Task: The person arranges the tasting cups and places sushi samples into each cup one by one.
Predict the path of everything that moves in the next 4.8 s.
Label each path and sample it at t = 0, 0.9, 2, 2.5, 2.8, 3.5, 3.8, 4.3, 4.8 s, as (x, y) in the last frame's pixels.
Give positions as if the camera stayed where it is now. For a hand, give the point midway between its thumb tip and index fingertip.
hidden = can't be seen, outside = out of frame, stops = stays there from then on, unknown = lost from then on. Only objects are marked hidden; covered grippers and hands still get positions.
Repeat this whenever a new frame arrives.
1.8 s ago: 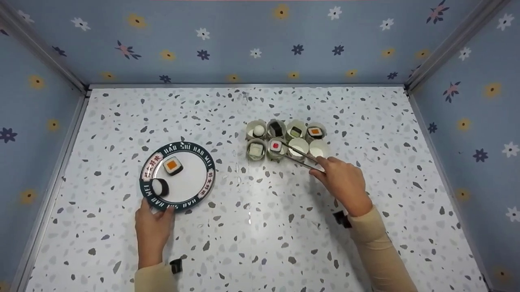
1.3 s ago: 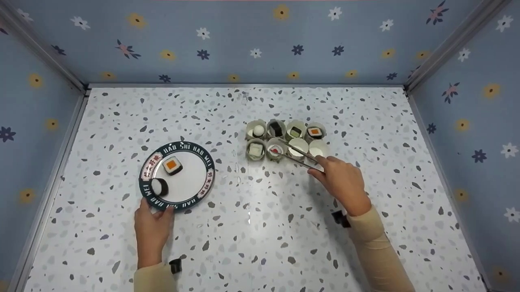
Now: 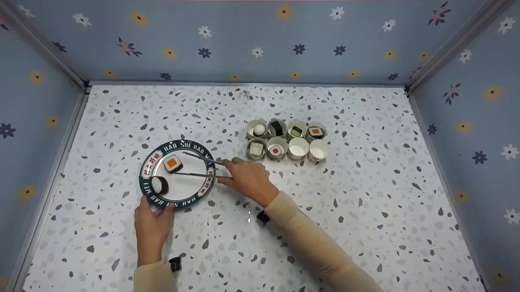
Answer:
metal tongs: (207, 168) (198, 168) (258, 159) (313, 159) (322, 162) (322, 163) (322, 163) (262, 172) (204, 187)
square sushi roll with orange center: (173, 164) (173, 164) (230, 145) (289, 141) (300, 145) (300, 146) stops
right hand: (215, 169) (205, 169) (263, 161) (314, 165) (322, 169) (323, 171) (321, 169) (270, 175) (216, 186)

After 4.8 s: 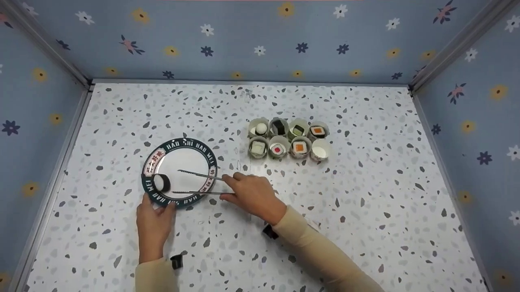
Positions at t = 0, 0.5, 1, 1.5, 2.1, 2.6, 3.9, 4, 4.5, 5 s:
metal tongs: (206, 185) (190, 187) (189, 186) (214, 175) (266, 162) (321, 157) (342, 165) (341, 164) (317, 169) (297, 168)
oval seaweed-wrapped sushi with white top: (162, 182) (162, 182) (162, 182) (186, 167) (241, 147) (298, 137) (321, 150) stops
right hand: (217, 184) (201, 188) (200, 188) (224, 179) (274, 166) (323, 167) (343, 176) (341, 175) (319, 174) (300, 172)

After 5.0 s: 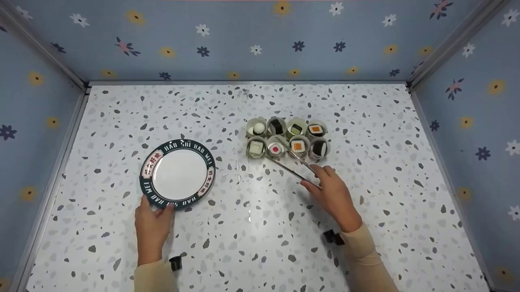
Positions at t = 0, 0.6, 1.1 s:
metal tongs: (295, 167) (250, 168) (219, 176)
right hand: (299, 171) (259, 169) (231, 175)

